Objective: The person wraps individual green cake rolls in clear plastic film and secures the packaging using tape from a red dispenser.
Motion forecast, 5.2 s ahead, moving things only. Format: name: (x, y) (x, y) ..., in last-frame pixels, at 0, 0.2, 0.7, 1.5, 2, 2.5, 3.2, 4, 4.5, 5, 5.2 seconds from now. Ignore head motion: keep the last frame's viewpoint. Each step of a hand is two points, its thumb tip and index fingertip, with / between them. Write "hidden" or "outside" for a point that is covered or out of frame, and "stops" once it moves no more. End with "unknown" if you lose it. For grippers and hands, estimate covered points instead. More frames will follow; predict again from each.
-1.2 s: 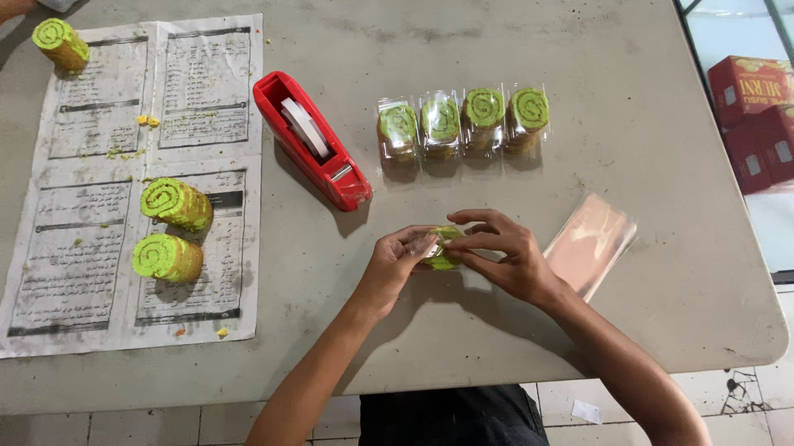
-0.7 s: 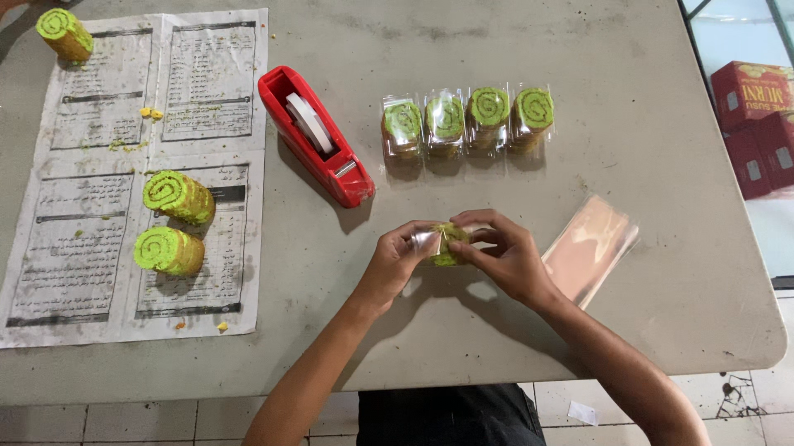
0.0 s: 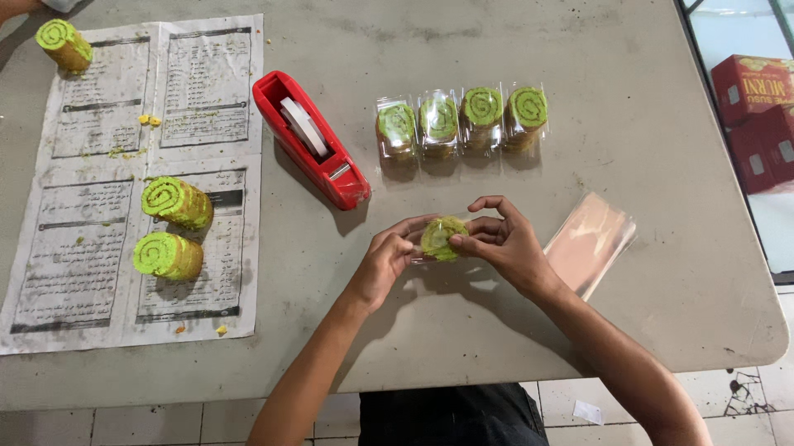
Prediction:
green cake roll in clear plastic film: (443, 239) (445, 239) (442, 240) (425, 248) (338, 232) (339, 233) (342, 235) (341, 235) (343, 233) (400, 217) (428, 211)
left hand: (418, 233)/(436, 214) (431, 240)/(442, 225) (440, 242)/(441, 231) (422, 249)/(424, 239) (333, 232)/(338, 225) (333, 235)/(338, 227) (334, 238)/(339, 230) (334, 237)/(338, 230) (335, 235)/(341, 228) (397, 218)/(397, 208) (427, 212)/(426, 204)
right hand: (455, 242)/(469, 210) (457, 241)/(471, 209) (454, 242)/(465, 210) (451, 254)/(450, 217) (368, 167)/(373, 160) (331, 160)/(332, 165) (337, 170)/(341, 179) (347, 185)/(353, 191) (385, 212)/(384, 206) (439, 244)/(438, 193) (443, 236)/(449, 197)

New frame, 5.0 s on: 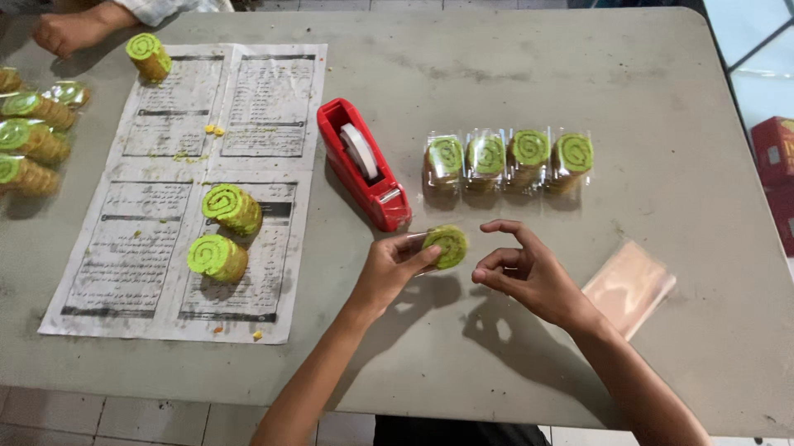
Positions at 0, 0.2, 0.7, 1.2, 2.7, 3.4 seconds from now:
green cake roll in clear plastic film: (444, 247) (472, 243) (478, 250) (480, 250) (461, 243) (474, 245)
left hand: (443, 247)/(441, 237) (472, 244)/(469, 236) (479, 255)/(477, 244) (481, 255)/(480, 246) (456, 244)/(455, 236) (476, 263)/(470, 252)
right hand: (481, 277)/(483, 227) (485, 269)/(492, 232) (485, 258)/(496, 230) (484, 252)/(501, 230) (472, 268)/(475, 243) (490, 255)/(496, 238)

